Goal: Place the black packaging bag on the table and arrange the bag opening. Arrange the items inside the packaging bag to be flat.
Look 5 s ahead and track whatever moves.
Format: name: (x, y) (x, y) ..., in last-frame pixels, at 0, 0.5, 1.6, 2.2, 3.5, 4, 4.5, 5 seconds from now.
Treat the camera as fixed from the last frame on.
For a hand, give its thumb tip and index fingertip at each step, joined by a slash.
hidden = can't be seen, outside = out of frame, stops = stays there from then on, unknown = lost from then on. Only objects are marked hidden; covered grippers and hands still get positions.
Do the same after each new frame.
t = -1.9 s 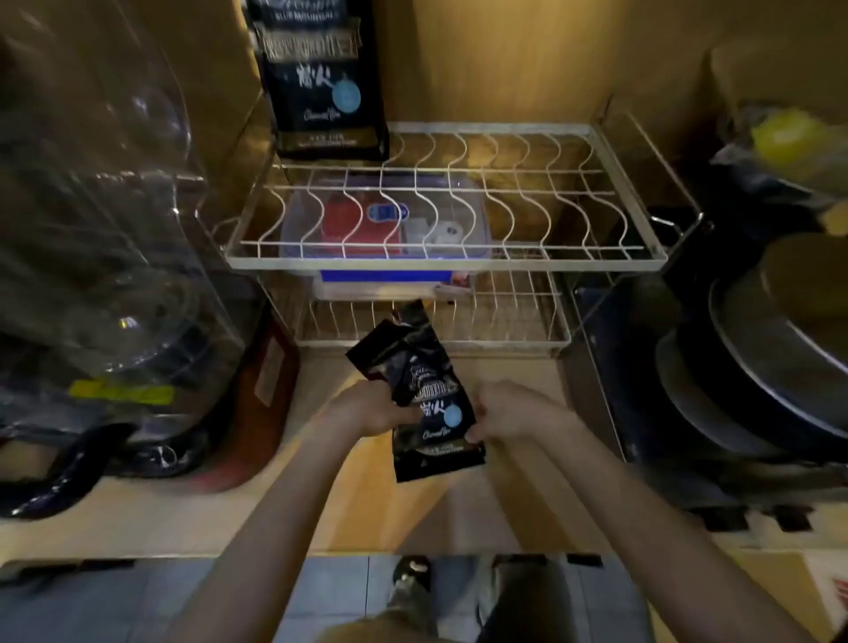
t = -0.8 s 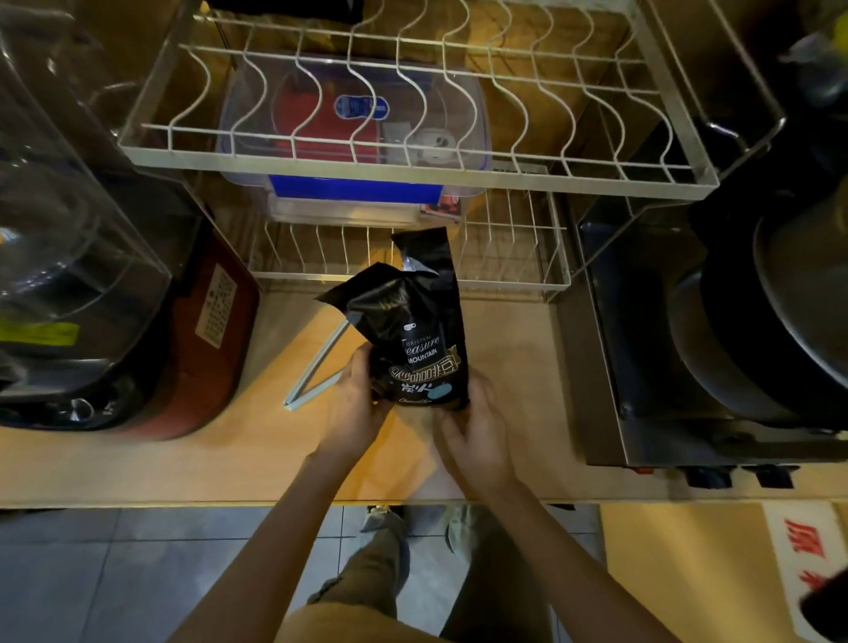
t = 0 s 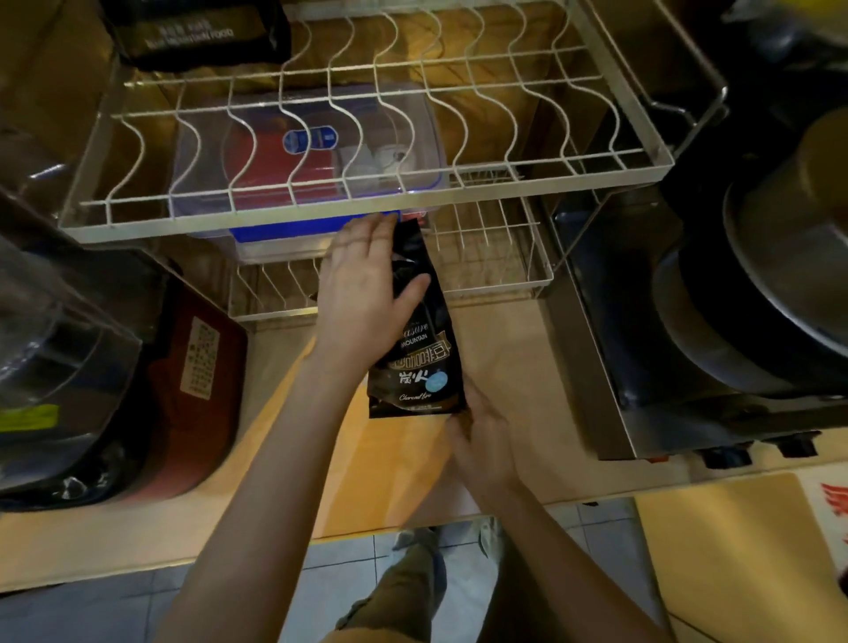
black coffee bag: (416, 338) (420, 358) (424, 392) (428, 401) (413, 348) (430, 364) stops
left hand: (426, 270)/(388, 210) (417, 284)/(409, 257) (434, 361)/(439, 354) (437, 358)/(436, 361) (389, 427)/(369, 412) (385, 437)/(372, 442) (385, 463)/(365, 464) (395, 440)/(374, 453)
right hand: (454, 414)/(456, 364) (448, 414)/(458, 394) (459, 383)/(446, 376) (480, 389)/(471, 398) (422, 366)/(430, 321) (449, 358)/(453, 324) stops

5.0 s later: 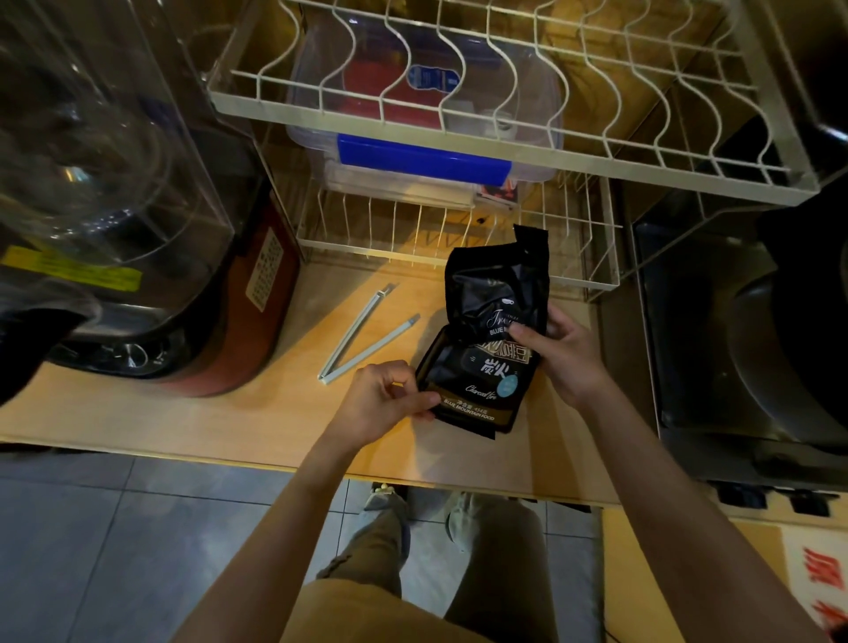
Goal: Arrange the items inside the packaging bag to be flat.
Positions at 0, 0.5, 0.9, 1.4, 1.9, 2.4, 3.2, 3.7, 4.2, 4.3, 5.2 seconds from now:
black coffee bag: (488, 337) (475, 334) (480, 332) (500, 335) (505, 348) (507, 334) (524, 359) (514, 373) (514, 359) (520, 363) (527, 359)
left hand: (434, 399)/(412, 405) (457, 363)/(433, 340) (486, 386)/(447, 330) (495, 386)/(461, 327) (468, 368)/(458, 346) (462, 349)/(464, 340) (486, 382)/(487, 362) (507, 400)/(474, 346) (501, 386)/(473, 330) (498, 387)/(473, 332) (505, 362)/(501, 344)
right hand: (509, 331)/(513, 299) (491, 348)/(506, 305) (517, 291)/(547, 245) (460, 352)/(442, 333) (461, 310)/(456, 303) (503, 288)/(492, 277) (501, 304)/(497, 302) (475, 334)/(495, 309) (493, 307)/(495, 298) (497, 314)/(501, 297) (529, 341)/(526, 321)

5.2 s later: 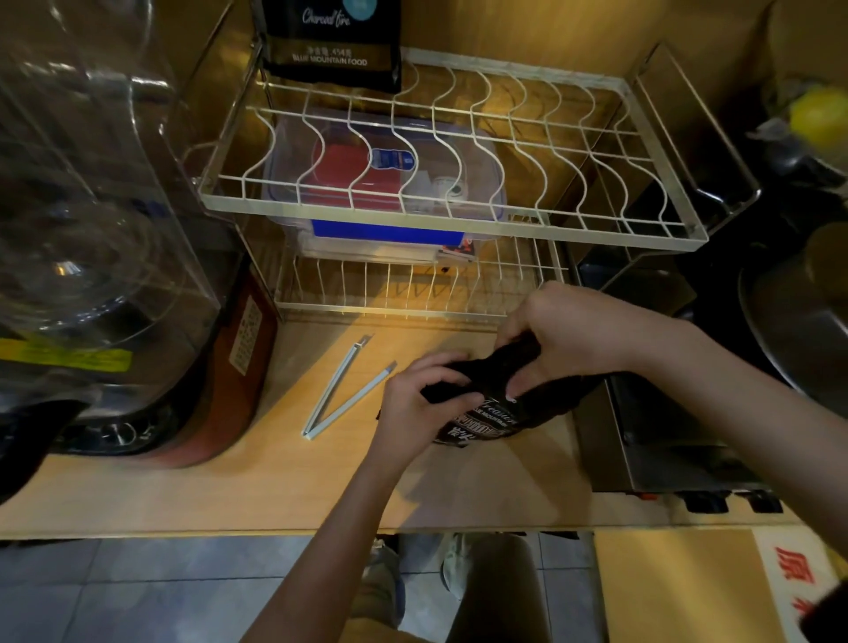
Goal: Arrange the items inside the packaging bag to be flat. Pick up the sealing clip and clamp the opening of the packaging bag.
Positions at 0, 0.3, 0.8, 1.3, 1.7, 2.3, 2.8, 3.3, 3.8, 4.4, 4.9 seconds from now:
black coffee bag: (497, 398) (497, 393) (454, 396) (455, 388) (419, 368) (456, 383) (459, 388) (453, 380) (450, 374) stops
left hand: (479, 401)/(473, 386) (465, 391)/(459, 382) (420, 395)/(422, 392) (421, 370)/(429, 367) (388, 357)/(401, 345) (409, 394)/(411, 374) (398, 380)/(412, 376) (394, 365)/(403, 359) (408, 366)/(409, 366) (419, 363)/(411, 371) (417, 349)/(396, 336)
right hand: (496, 382)/(492, 363) (488, 344)/(479, 337) (486, 423)/(481, 357) (475, 400)/(480, 374) (451, 424)/(473, 348) (478, 415)/(489, 366) (482, 413)/(489, 368) (476, 407)/(482, 360) (481, 419)/(483, 365) (489, 377)/(492, 378) (501, 350)/(489, 357)

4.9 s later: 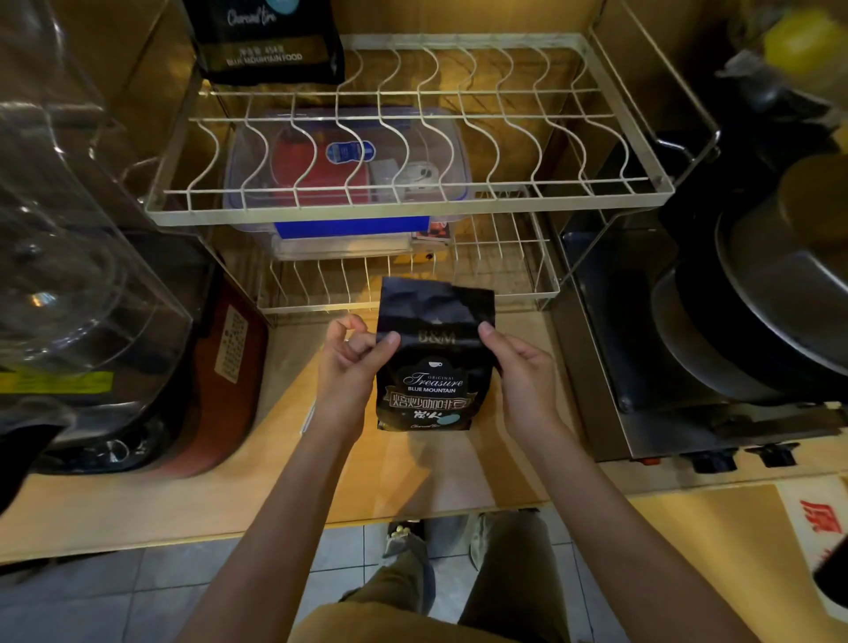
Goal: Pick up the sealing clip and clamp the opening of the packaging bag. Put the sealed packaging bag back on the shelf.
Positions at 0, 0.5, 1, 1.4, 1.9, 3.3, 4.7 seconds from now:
black coffee bag: (432, 355) (431, 366) (432, 390) (430, 390) (425, 386) (426, 389) (423, 400)
light blue sealing clip: (309, 418) hidden hidden hidden (335, 388) (407, 338) (435, 359)
left hand: (393, 339)/(370, 329) (404, 352)/(398, 311) (404, 357)/(404, 348) (401, 354)/(402, 344) (331, 443)/(314, 417) (369, 362)/(372, 320) (390, 371)/(405, 334)
right hand: (478, 330)/(467, 339) (478, 338)/(469, 321) (470, 359)/(471, 340) (469, 350)/(466, 337) (459, 339)/(457, 330) (463, 348)/(461, 334) (474, 378)/(471, 346)

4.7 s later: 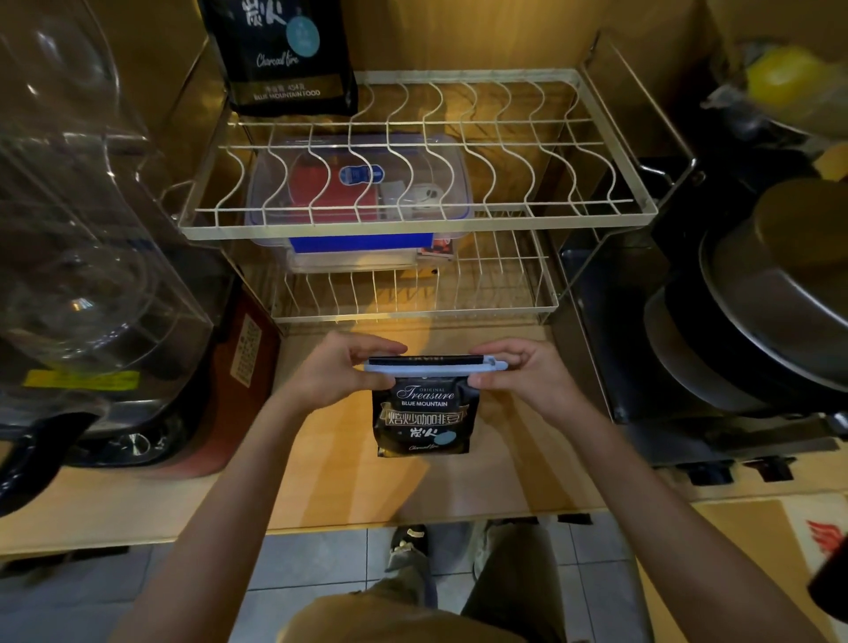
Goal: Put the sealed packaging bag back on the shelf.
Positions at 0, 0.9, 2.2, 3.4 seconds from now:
black coffee bag: (424, 406) (433, 416) (419, 368) outside
light blue sealing clip: (435, 365) (454, 371) (427, 307) outside
left hand: (393, 377)/(408, 343) (452, 370)/(459, 355) (391, 434)/(389, 368) (390, 57)/outside
right hand: (473, 385)/(471, 355) (481, 379)/(481, 362) (449, 422)/(447, 354) (435, 59)/outside

